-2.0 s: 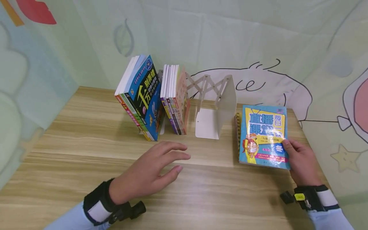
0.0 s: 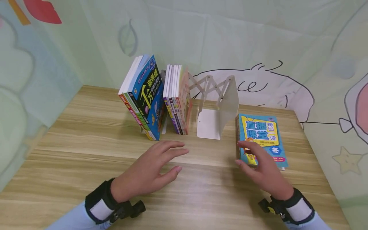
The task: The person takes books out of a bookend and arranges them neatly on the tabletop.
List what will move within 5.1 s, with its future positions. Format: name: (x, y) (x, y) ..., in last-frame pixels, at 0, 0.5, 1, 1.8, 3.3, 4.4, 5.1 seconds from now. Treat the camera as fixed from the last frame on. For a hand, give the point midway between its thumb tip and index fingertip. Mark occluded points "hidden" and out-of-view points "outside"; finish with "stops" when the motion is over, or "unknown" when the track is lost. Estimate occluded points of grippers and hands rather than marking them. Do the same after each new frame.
pink Journey to the West book: (185, 99) (185, 99) (185, 99) (185, 99) (184, 104) (192, 144) (207, 173)
left hand: (179, 158) (179, 158) (181, 159) (179, 117) (177, 122) (166, 153) (175, 179)
right hand: (229, 151) (204, 162) (204, 163) (205, 167) (209, 165) (211, 160) (210, 171)

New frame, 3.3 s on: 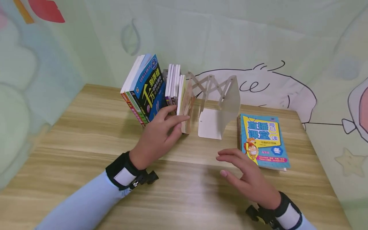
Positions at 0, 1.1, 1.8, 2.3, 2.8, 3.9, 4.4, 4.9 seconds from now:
pink Journey to the West book: (185, 103) (193, 143) (208, 172) (208, 167) (237, 148) (265, 139) stops
left hand: (178, 121) (167, 152) (176, 177) (180, 172) (176, 162) stops
right hand: (210, 165) (212, 159) (211, 171) (219, 169) (244, 152) (274, 137) stops

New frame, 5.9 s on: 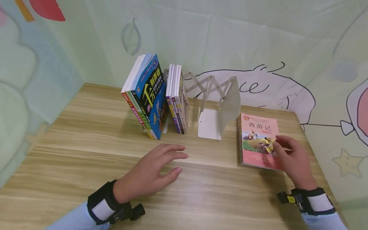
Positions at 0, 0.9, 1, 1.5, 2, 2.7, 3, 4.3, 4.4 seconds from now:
left hand: (178, 162) (178, 161) (178, 160) (178, 157) (173, 127) (173, 101) (175, 102) (175, 120) (174, 120)
right hand: (267, 138) (216, 160) (213, 162) (208, 166) (208, 169) (207, 172) (207, 173) (206, 176) (206, 176)

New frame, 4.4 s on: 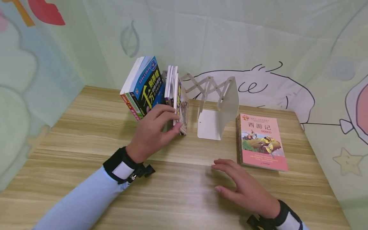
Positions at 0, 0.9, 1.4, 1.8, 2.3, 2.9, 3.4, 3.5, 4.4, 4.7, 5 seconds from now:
cream comic book with purple title banner: (181, 105) (185, 111) (182, 118) (186, 135) (204, 159) (209, 172) (205, 171) (205, 169) (258, 134) (270, 132) (271, 136)
left hand: (173, 121) (167, 124) (163, 130) (164, 142) (174, 168) (177, 179) (174, 166) (174, 161) (174, 157) (174, 158) unknown
right hand: (206, 177) (206, 178) (206, 178) (207, 174) (213, 164) (212, 174) (217, 175) (218, 172) (265, 143) (279, 138) (283, 136)

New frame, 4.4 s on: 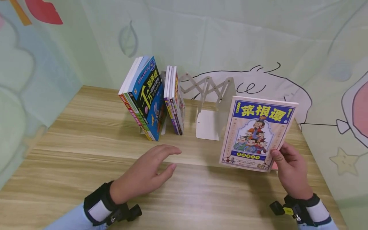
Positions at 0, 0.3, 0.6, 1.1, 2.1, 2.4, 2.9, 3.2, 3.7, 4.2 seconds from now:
cream comic book with purple title banner: (256, 134) (268, 132) (269, 136) (261, 141) stops
right hand: (263, 143) (277, 138) (281, 136) (272, 139) (275, 143) (266, 141) (234, 151) (218, 158) (210, 165) (211, 166)

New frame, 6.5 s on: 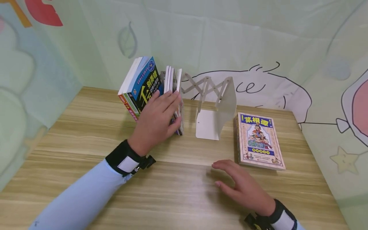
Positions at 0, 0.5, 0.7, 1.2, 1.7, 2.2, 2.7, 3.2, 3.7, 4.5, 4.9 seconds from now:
pale comic book with magenta title banner: (179, 101) (183, 104) (192, 107) (187, 109) (183, 113) (185, 128) (196, 156) (204, 171) (204, 170) (226, 151) (252, 130)
left hand: (174, 107) (178, 117) (177, 118) (175, 128) (168, 130) (164, 142) (172, 165) (177, 179) (177, 174) (177, 162) (176, 162)
right hand: (206, 173) (207, 174) (207, 174) (207, 172) (208, 173) (208, 172) (215, 163) (213, 169) (214, 171) (236, 157) (261, 142)

